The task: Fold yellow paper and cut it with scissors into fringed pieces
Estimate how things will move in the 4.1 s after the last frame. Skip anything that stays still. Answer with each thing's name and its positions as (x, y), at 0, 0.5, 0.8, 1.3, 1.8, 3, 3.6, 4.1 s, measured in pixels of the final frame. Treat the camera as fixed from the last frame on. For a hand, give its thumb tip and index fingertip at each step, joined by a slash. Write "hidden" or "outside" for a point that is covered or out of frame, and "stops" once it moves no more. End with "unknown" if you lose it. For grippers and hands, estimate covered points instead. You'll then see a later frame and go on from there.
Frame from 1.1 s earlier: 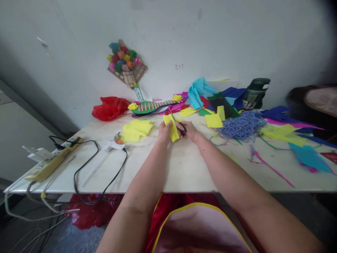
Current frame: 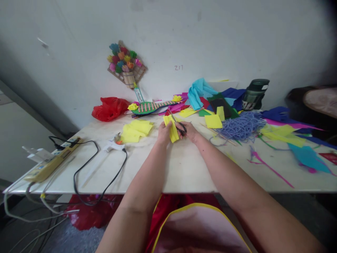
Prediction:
black-handled scissors: (179, 125) (178, 125) (179, 124) (187, 120) (186, 127) hidden hidden hidden
folded yellow paper strip: (172, 128) (171, 128) (170, 128) (168, 127) (168, 128) (171, 124) stops
left hand: (172, 121)/(172, 122) (173, 121)/(172, 122) (171, 120)/(171, 121) (168, 120)/(166, 122) (169, 120)/(167, 122) (168, 126)/(165, 123) (165, 121)/(164, 121) (167, 120)/(166, 120)
right hand: (175, 124)/(177, 129) (174, 125)/(177, 129) (177, 122)/(177, 126) (184, 123)/(187, 122) (187, 128)/(188, 126) (180, 125)/(180, 127) (183, 122)/(182, 123) (183, 121)/(182, 115)

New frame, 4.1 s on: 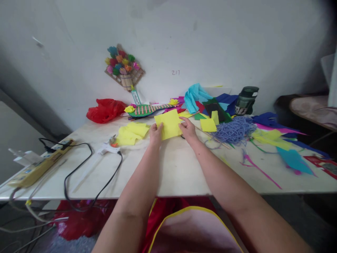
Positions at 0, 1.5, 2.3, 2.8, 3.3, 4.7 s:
folded yellow paper strip: (168, 124) (169, 126) (170, 128) (171, 126) (172, 125) (185, 119)
right hand: (179, 125)/(179, 118) (181, 123)/(182, 120) (179, 130)/(175, 126) (181, 128)/(177, 125) (182, 127)/(176, 125) (188, 120)/(186, 116)

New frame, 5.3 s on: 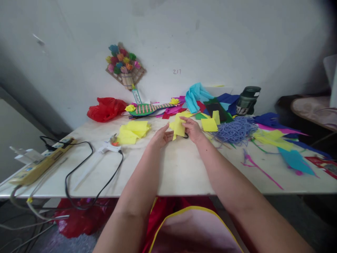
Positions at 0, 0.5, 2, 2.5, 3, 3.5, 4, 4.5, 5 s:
black-handled scissors: (185, 135) (185, 135) (197, 126) (200, 127) (203, 128) stops
left hand: (170, 124)/(172, 126) (169, 134)/(164, 126) (173, 131)/(174, 131) (170, 126)/(170, 128) (166, 124)/(170, 131) (171, 124)/(173, 128) (178, 129)/(179, 132) (177, 129)/(176, 131) (180, 131)/(180, 134)
right hand: (182, 124)/(180, 118) (188, 126)/(187, 120) (199, 128)/(200, 126) (188, 129)/(187, 126) (188, 130)/(185, 126) (188, 130)/(186, 126) (188, 130)/(186, 126) (187, 129)/(184, 127) (193, 121)/(190, 121)

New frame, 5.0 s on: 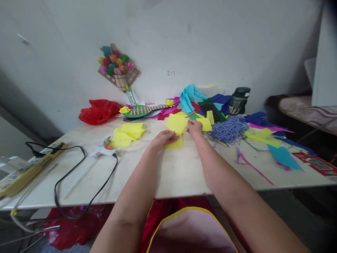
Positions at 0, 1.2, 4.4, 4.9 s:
folded yellow paper strip: (177, 124) (163, 124) (165, 129) (167, 125)
left hand: (175, 132)/(175, 135) (161, 121)/(161, 119) unknown
right hand: (188, 122)/(185, 121) (171, 130)/(166, 130) (180, 141)/(181, 140) (178, 122)/(179, 123)

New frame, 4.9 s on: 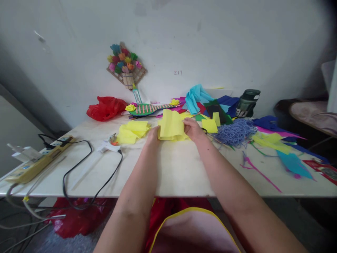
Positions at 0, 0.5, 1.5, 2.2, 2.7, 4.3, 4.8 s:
folded yellow paper strip: (172, 124) (176, 135) (178, 131) (187, 128) (189, 128) (200, 132) (200, 132)
yellow paper piece: (179, 138) (179, 138) (179, 138) (175, 137) (176, 138) (168, 137) (167, 137)
right hand: (183, 122)/(184, 122) (189, 129)/(189, 127) (186, 131)/(185, 127) (192, 130)/(192, 125) (194, 128)/(193, 123) (177, 134)/(174, 131) (177, 134)/(173, 131)

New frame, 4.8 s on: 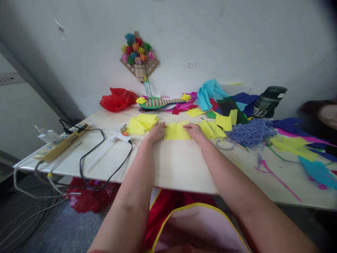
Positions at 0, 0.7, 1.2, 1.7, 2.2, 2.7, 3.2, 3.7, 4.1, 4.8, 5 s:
left hand: (164, 134)/(168, 127) (164, 133)/(166, 134) (167, 134)/(165, 135) (166, 135)/(165, 134) (165, 135)/(166, 133) (166, 135)/(166, 130) (166, 135)/(168, 129) (166, 136)/(168, 132) (167, 135)/(167, 133) unknown

